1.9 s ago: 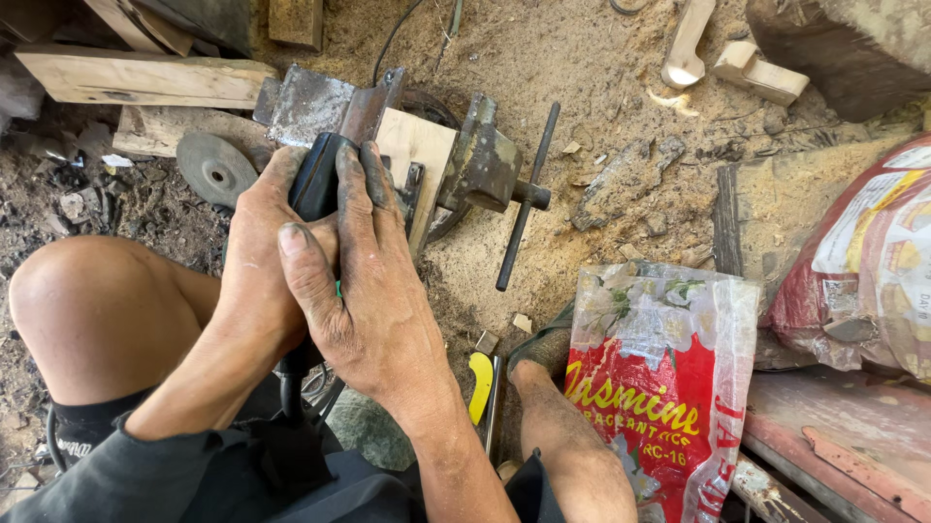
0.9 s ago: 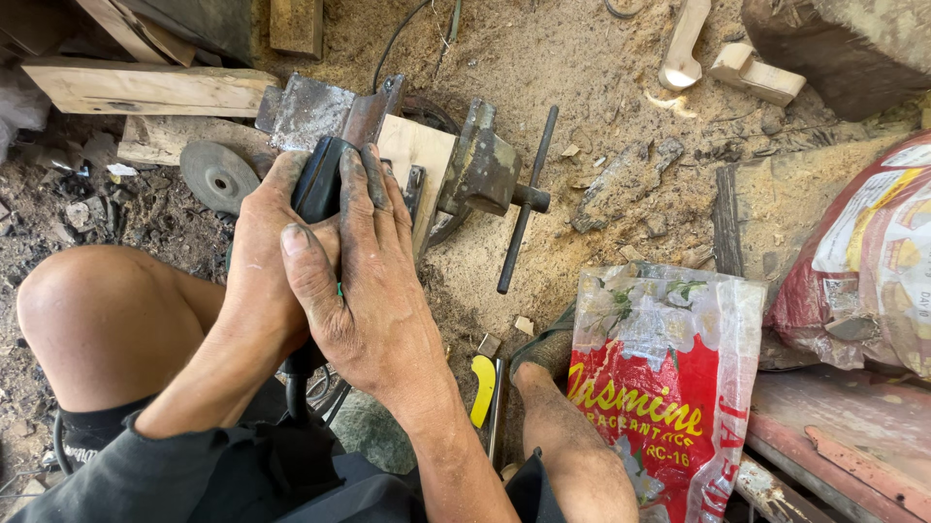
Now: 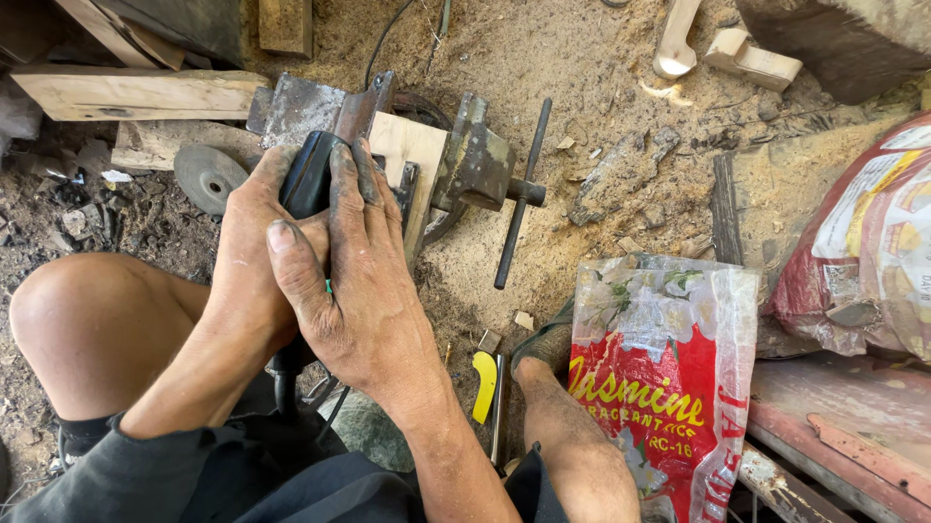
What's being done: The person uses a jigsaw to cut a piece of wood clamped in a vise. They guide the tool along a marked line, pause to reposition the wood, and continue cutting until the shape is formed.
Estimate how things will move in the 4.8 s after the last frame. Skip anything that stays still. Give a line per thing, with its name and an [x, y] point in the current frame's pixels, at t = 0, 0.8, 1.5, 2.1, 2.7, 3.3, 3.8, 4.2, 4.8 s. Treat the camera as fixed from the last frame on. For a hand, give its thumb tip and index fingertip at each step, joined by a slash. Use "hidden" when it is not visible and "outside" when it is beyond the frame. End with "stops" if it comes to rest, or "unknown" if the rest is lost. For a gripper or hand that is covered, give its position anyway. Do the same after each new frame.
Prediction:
green and black jigsaw: [305, 211] [301, 206] [303, 204] [307, 199] [301, 197] [301, 200] [298, 199] [304, 204] [222, 389]
left hand: [366, 205]/[344, 161] [357, 197]/[340, 161] [363, 197]/[346, 159] [356, 201]/[341, 155] [357, 195]/[341, 160] [352, 202]/[340, 162] [351, 199]/[343, 161] [365, 195]/[348, 153] [351, 252]/[320, 194]
right hand: [275, 238]/[349, 148] [270, 231]/[346, 147] [274, 233]/[351, 150] [281, 228]/[359, 141] [275, 227]/[357, 143] [276, 225]/[359, 142] [276, 224]/[359, 136] [280, 223]/[364, 137] [397, 232]/[438, 149]

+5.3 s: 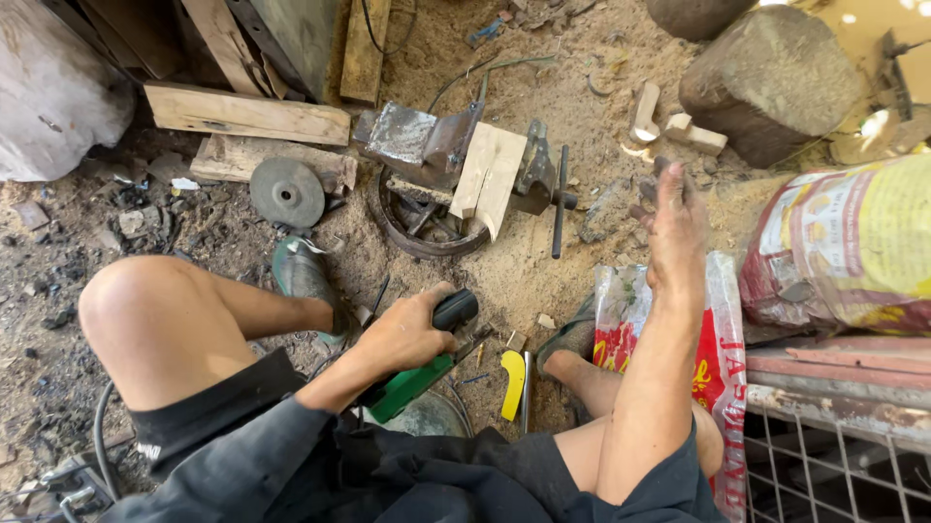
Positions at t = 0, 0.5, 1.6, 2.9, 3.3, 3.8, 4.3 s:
green and black jigsaw: [415, 363] [409, 335] [386, 308] stops
wood block with curved notch: [487, 177] [487, 177] [487, 177] [494, 169] [499, 175] [501, 176] [477, 226]
metal vise handle bar: [560, 200] [560, 200] [559, 191] [577, 202] [576, 199] [597, 199] [604, 188]
left hand: [455, 343]/[456, 296] [421, 314]/[431, 280] [445, 188]/[456, 208] [480, 187]/[458, 190] [481, 184]/[465, 189] [481, 183]/[467, 186] [446, 227]/[471, 234]
right hand: [676, 169]/[668, 162] [583, 221]/[595, 229] [542, 230]/[543, 249] [594, 182]/[565, 195] [649, 173]/[618, 202] [607, 202]/[581, 204] [655, 151]/[619, 156]

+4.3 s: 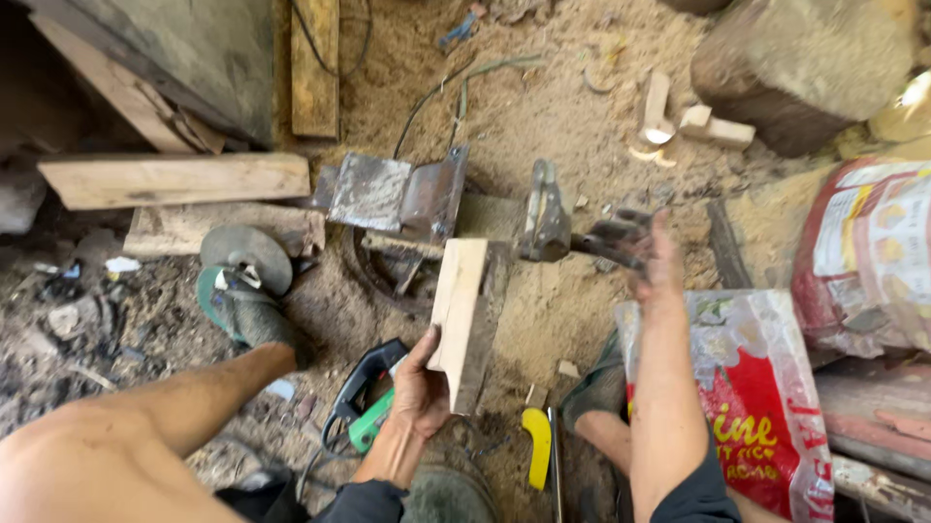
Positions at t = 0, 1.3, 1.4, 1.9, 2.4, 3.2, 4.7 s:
wood block with curved notch: [468, 320] [493, 397] [491, 399] [471, 370] [491, 289] [492, 290] [497, 297]
metal vise handle bar: [608, 250] [594, 275] [594, 275] [594, 275] [594, 275] [594, 275] [561, 257]
left hand: [432, 328]/[462, 325] [436, 385]/[470, 385] [437, 385]/[470, 384] [407, 326]/[429, 311] [464, 336]/[450, 300] [466, 310]/[454, 295] [460, 306]/[449, 294]
right hand: [665, 209]/[621, 212] [587, 405]/[555, 365] [590, 407]/[556, 369] [549, 436]/[548, 378] [502, 363]/[491, 341] [588, 313]/[599, 306] [642, 265]/[626, 241]

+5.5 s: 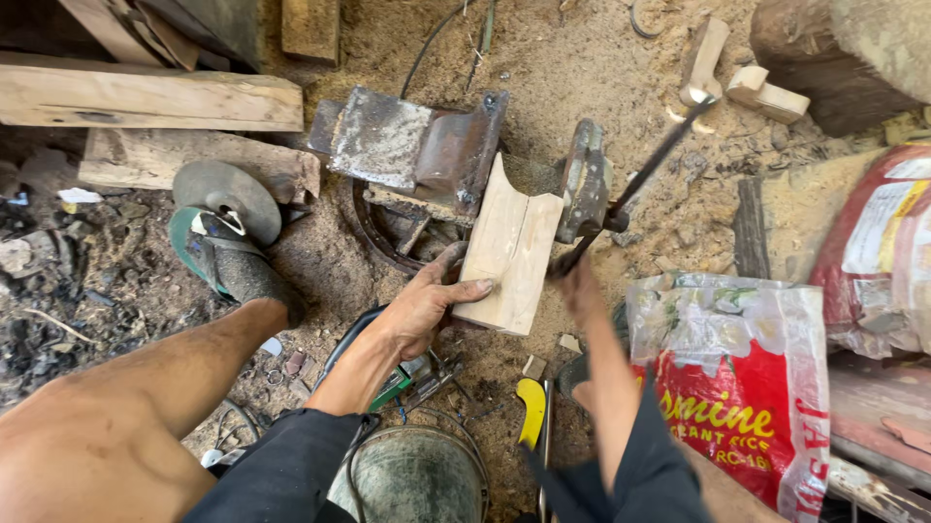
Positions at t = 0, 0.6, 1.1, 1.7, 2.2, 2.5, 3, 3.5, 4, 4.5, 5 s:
wood block with curved notch: [509, 254] [516, 259] [512, 251] [507, 244] [504, 242] [513, 246] [529, 282] stops
metal vise handle bar: [633, 189] [629, 262] [647, 204] [615, 198] [602, 187] [608, 190] [593, 229] [625, 206] [644, 258] [615, 265] [615, 265]
left hand: [485, 286]/[463, 251] [497, 289]/[475, 249] [489, 279]/[471, 235] [478, 227]/[443, 230] [482, 222]/[449, 229] [492, 225]/[452, 227] [683, 176]/[649, 170] [662, 124]/[650, 128] [652, 171]/[651, 153] [414, 324]/[390, 317] [433, 429]/[422, 397]
right hand: [585, 248]/[563, 251] [634, 294]/[646, 266] [671, 178]/[669, 183] [549, 219]/[554, 210] [547, 224]/[544, 238] [548, 222]/[547, 240] [553, 233]/[547, 250] [563, 274]/[561, 295] [585, 324]/[589, 319] [512, 392]/[510, 385] [439, 444]/[439, 441]

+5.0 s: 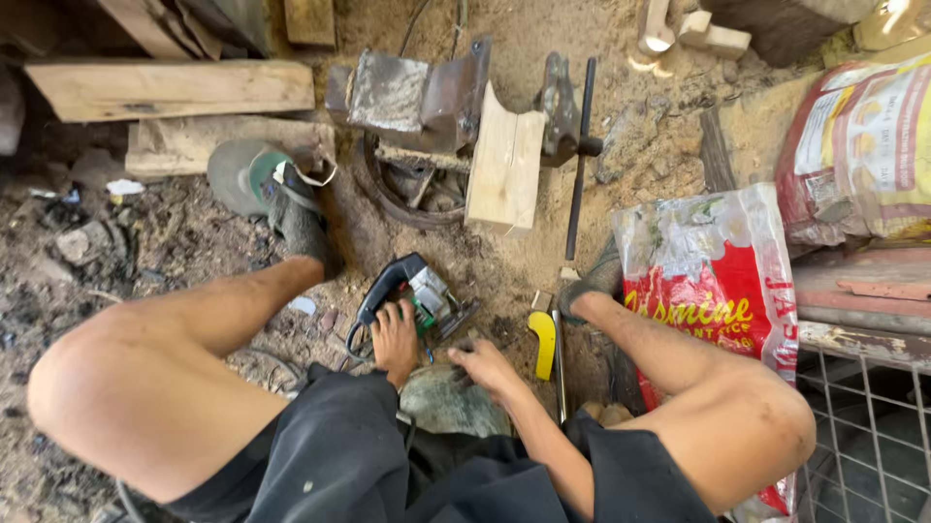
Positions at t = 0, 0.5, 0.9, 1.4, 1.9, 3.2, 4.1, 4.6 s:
green and black jigsaw: [415, 298] [415, 298] [415, 298] [415, 298] [415, 298] [499, 352] [592, 405] [555, 361]
left hand: [437, 339]/[424, 313] [339, 236]/[322, 215] [407, 330]/[404, 309] [415, 335]/[417, 318] [418, 332]/[419, 310] [483, 337]/[497, 337] [541, 334]/[617, 406] [446, 182]/[447, 187]
right hand: [443, 342]/[443, 344] [441, 332]/[446, 333] [441, 329]/[447, 330] [444, 330]/[448, 332] [450, 331]/[454, 334] [568, 373]/[545, 350] [666, 462]/[632, 410] [574, 376]/[579, 355]

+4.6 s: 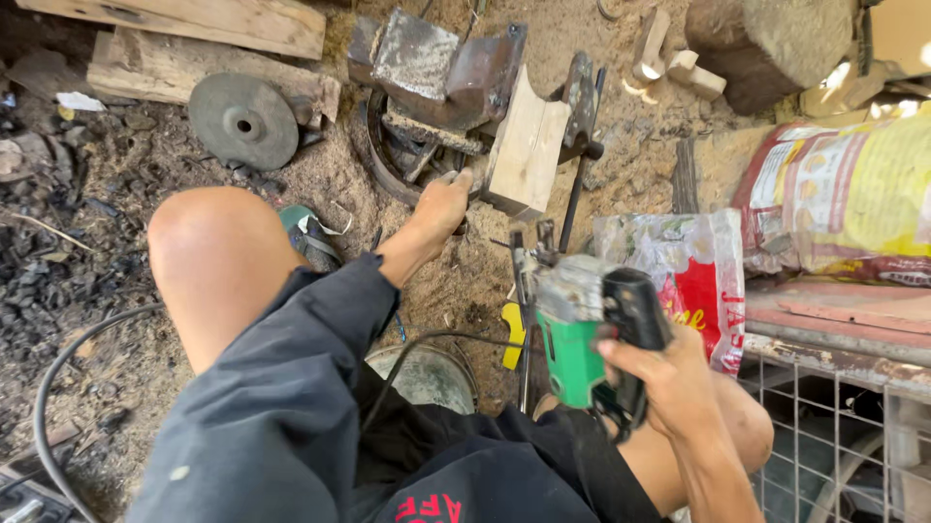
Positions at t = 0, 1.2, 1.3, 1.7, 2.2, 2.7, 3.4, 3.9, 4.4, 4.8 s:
green and black jigsaw: [589, 331] [560, 236] [563, 235] [564, 230] [565, 224] [566, 223] [564, 216] stops
left hand: [471, 170]/[465, 178] [490, 169]/[482, 191] [490, 171]/[483, 194] [490, 175]/[488, 201] [510, 219]/[475, 192] [513, 223]/[474, 189] [511, 224]/[475, 195] stops
right hand: [604, 346]/[604, 331] [579, 233]/[587, 237] [581, 233]/[588, 234] [586, 236]/[593, 236] [589, 236]/[599, 243] [588, 233]/[601, 238] [585, 229]/[597, 234] [585, 225]/[598, 231] stops

